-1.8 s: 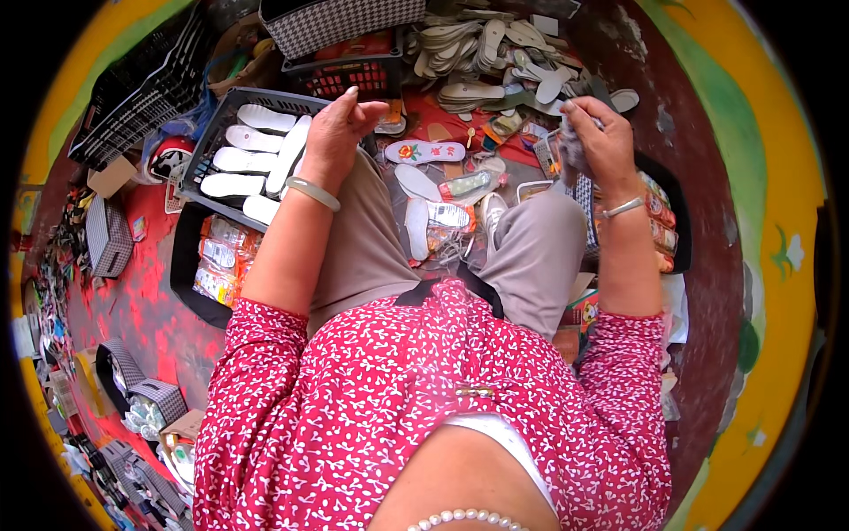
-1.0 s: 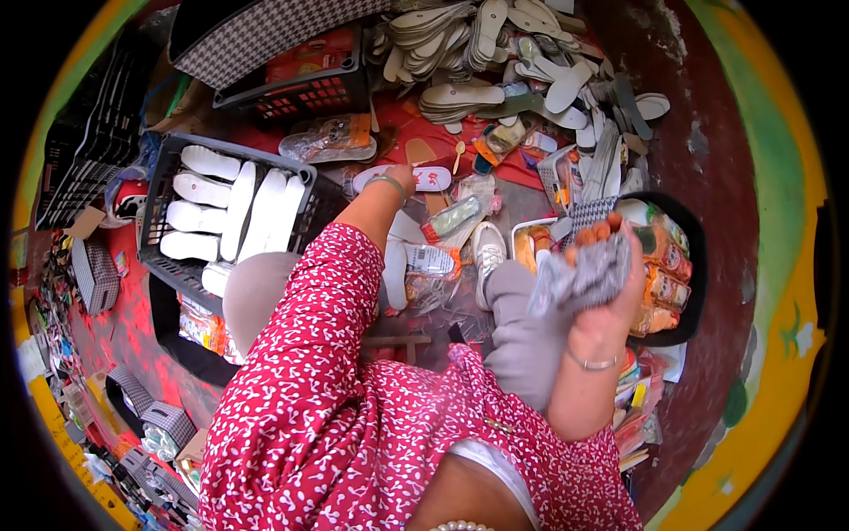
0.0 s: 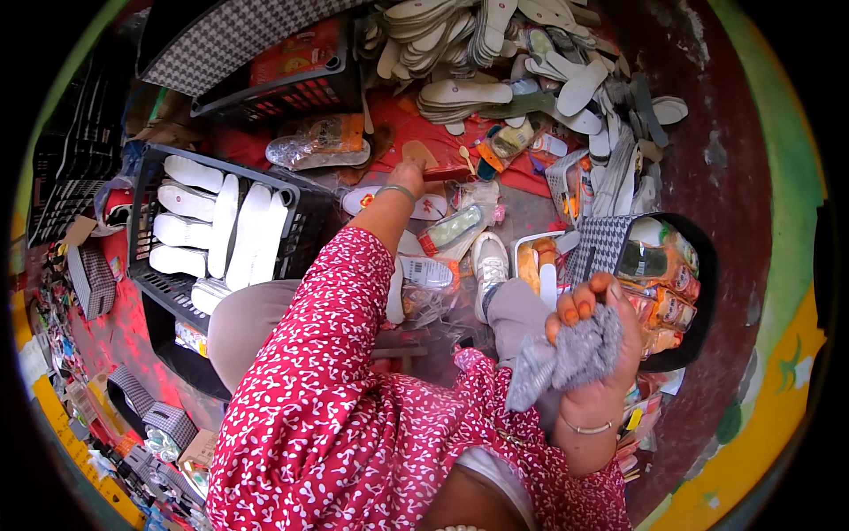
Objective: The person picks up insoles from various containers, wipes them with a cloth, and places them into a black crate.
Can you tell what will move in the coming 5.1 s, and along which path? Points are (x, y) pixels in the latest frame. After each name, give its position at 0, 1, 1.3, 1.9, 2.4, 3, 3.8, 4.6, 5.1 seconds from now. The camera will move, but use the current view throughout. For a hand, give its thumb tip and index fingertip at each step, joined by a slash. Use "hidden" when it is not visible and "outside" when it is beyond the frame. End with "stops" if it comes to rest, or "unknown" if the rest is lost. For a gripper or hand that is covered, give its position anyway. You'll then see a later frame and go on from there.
grey cloth: (568, 354) (485, 355) (491, 390) (457, 395) (431, 398) (466, 354) (424, 359) (439, 360) (368, 412)
pair of red fuzzy insoles: (446, 173) (430, 307) (447, 358) (371, 302) (370, 321) (354, 311) (399, 360) (309, 289) (345, 279)
left hand: (415, 175)/(421, 164) (261, 364)/(259, 305) (352, 381)/(380, 346) (364, 324)/(358, 297) (376, 343)/(368, 274) (367, 338)/(374, 281) (396, 383)/(420, 313) (286, 285)/(295, 242) (333, 286)/(343, 242)
right hand: (618, 287)/(597, 284) (532, 306)/(505, 269) (531, 354)/(496, 312) (394, 344)/(432, 292) (395, 392)/(384, 320) (474, 320)/(469, 284) (435, 352)/(433, 352) (449, 357)/(441, 325) (402, 418)/(362, 423)

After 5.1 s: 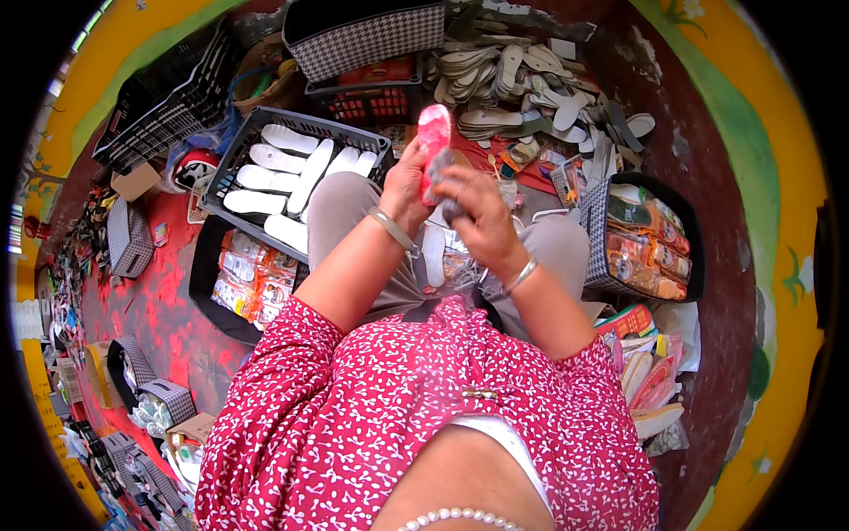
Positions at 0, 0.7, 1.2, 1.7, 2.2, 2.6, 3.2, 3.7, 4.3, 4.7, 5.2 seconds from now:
grey cloth: (447, 189) (520, 207) (525, 158) (448, 219) (420, 188) (398, 163) (371, 134) (361, 146) (369, 148) (373, 146) (356, 150)
pair of red fuzzy insoles: (432, 150) (470, 194) (468, 185) (434, 158) (490, 204) (458, 219) (615, 126) (528, 215) (485, 259) (488, 208) (583, 123)
plastic packet with white barcode label: (464, 244) (464, 244) (464, 244) (464, 244) (464, 244) (464, 244) (464, 244) (464, 244) (464, 244) (459, 212) (459, 210)
left hand: (428, 147)/(435, 131) (456, 156)/(504, 172) (464, 171)/(480, 166) (420, 149)/(442, 144) (478, 188)/(493, 186) (445, 203)/(453, 201) (345, 125)/(365, 103) (328, 114)/(354, 125) (342, 120)/(370, 130) (346, 119)/(374, 125) (335, 122)/(353, 124)
right hand: (465, 212)/(444, 189) (514, 168)/(507, 166) (539, 133)/(535, 129) (459, 241)/(443, 221) (528, 175)/(493, 169) (466, 221)/(458, 214) (616, 127)/(616, 118) (527, 219)/(528, 218) (485, 257)/(482, 253) (489, 208)/(489, 203) (585, 123)/(584, 118)

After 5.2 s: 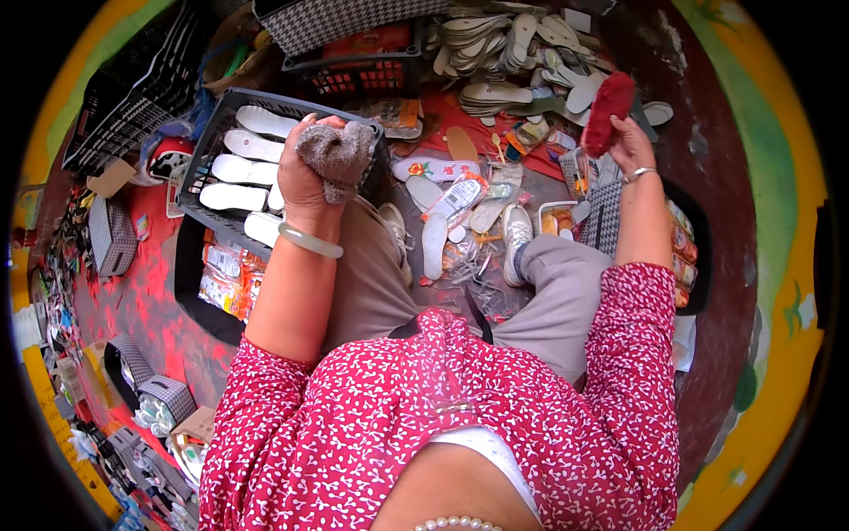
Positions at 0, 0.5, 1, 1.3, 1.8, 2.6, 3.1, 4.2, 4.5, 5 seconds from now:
grey cloth: (336, 155) (366, 163) (412, 167) (414, 164) (428, 203) (470, 200) (516, 201) (524, 229) (528, 230) (523, 203)
pair of red fuzzy insoles: (608, 114) (718, 300) (725, 387) (714, 471) (713, 413) (519, 231) (530, 252) stops
clear plastic sleeve with orange ends: (389, 115) (389, 115) (389, 115) (389, 115) (389, 115) (389, 115) (389, 115) (380, 118) (373, 125) (452, 98)
left hand: (308, 119)/(330, 121) (331, 113)/(346, 124) (379, 111)/(393, 120) (383, 105)/(397, 116) (396, 116)/(398, 151) (431, 180)/(435, 167) (409, 45)/(412, 45) (396, 128)/(384, 129) (387, 133)/(375, 133) (429, 100)/(424, 91)
right hand: (611, 115)/(609, 108) (714, 307)/(726, 296) (727, 400)/(736, 382) (737, 477)/(748, 439) (739, 396)/(735, 374) (500, 209)/(482, 189) (531, 212)/(531, 206) (532, 221)/(535, 205) (536, 222)/(539, 204) (539, 209)/(541, 201)

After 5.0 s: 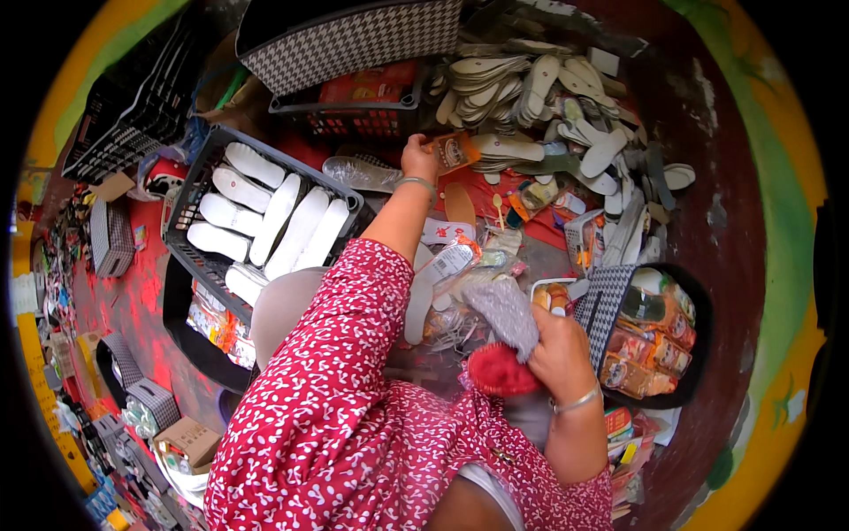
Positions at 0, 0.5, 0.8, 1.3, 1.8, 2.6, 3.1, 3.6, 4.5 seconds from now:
grey cloth: (503, 312) (493, 314) (381, 446) (383, 443) (610, 353) (594, 362) (586, 445) stops
pair of red fuzzy insoles: (504, 370) (527, 334) (481, 419) (472, 414) (614, 379) (611, 387) (509, 361) (510, 352) (512, 345)
clear plastic sleeve with orange ends: (452, 153) (461, 150) (314, 146) (290, 177) (425, 178) (517, 236) (460, 248) (486, 256) (439, 182)
left hand: (427, 151)/(423, 140) (398, 105)/(418, 106) (206, 168)/(222, 156) (270, 231)/(285, 219) (407, 204)/(399, 210) (457, 244)/(449, 235) (447, 243)/(442, 235) (451, 263)/(502, 272) (430, 210)/(442, 214)
right hand: (517, 329)/(522, 315) (510, 306)/(501, 282) (455, 369)/(408, 329) (441, 377)/(422, 341) (646, 363)/(632, 359) (629, 365)/(622, 368) (511, 331)/(474, 316) (523, 312)/(506, 310) (529, 313)/(494, 312)

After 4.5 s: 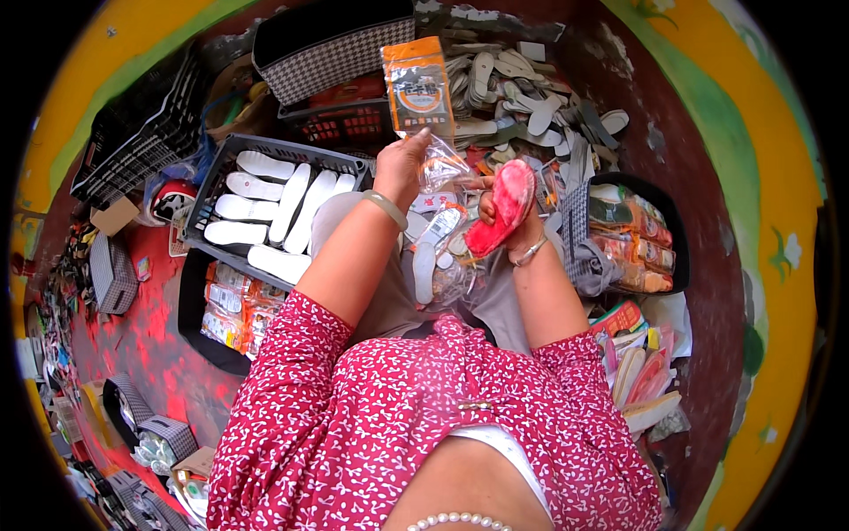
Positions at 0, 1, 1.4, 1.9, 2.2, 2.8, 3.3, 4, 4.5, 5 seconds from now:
pair of red fuzzy insoles: (501, 207) (473, 198) (456, 172) (468, 150) (470, 149) (500, 189) (486, 190) (467, 217) (471, 233) (457, 238)
clear plastic sleeve with orange ends: (423, 110) (445, 119) (421, 118) (457, 141) (465, 146) (500, 192) (489, 184) (467, 217) (469, 237) (457, 236)
left hand: (420, 130)/(428, 134) (454, 144)/(461, 148) (442, 142)/(446, 132) (480, 177)/(485, 166) (480, 177)/(488, 170) (464, 157)/(476, 185) (486, 200)/(493, 157) (468, 159)/(479, 168) (469, 161)/(486, 166) (466, 169)/(475, 176)
right hand: (504, 177)/(480, 184) (481, 192)/(477, 184) (478, 196)/(474, 196) (492, 186)/(486, 181) (491, 190)/(486, 182) (512, 169)/(504, 191) (501, 160)/(489, 177) (499, 169)/(490, 167) (508, 172)/(503, 167) (515, 168)/(510, 162)

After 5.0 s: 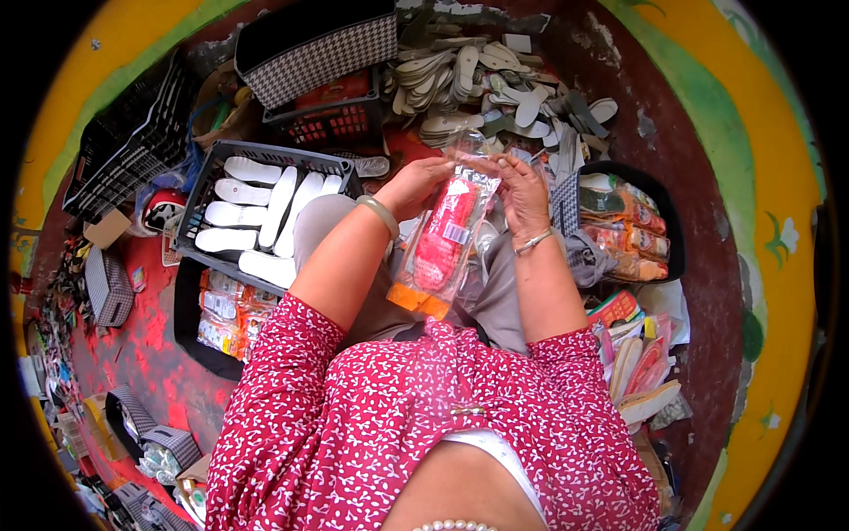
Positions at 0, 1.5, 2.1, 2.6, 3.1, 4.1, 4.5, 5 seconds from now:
grey cloth: (588, 258) (588, 258) (588, 258) (592, 263) (496, 139) (485, 118) (429, 148) (468, 195)
pair of red fuzzy insoles: (444, 235) (463, 209) (451, 187) (452, 183) (462, 188) (452, 176) (412, 133) (392, 129)
clear plastic sleeve with orange ends: (444, 234) (462, 207) (451, 188) (451, 182) (462, 190) (451, 172) (406, 127) (395, 130)
left hand: (451, 165)/(460, 172) (449, 160)/(461, 156) (438, 142)/(457, 140) (436, 140)/(452, 136) (455, 156)/(465, 139) (436, 138)/(456, 128) (394, 125)/(420, 116) (343, 113)/(364, 97)
right hand: (501, 162)/(495, 156) (496, 162)/(491, 152) (554, 181)/(571, 170) (608, 261)/(610, 256) (519, 138)/(512, 119) (488, 113)/(492, 89) (429, 181)/(416, 148) (482, 176)/(476, 163)

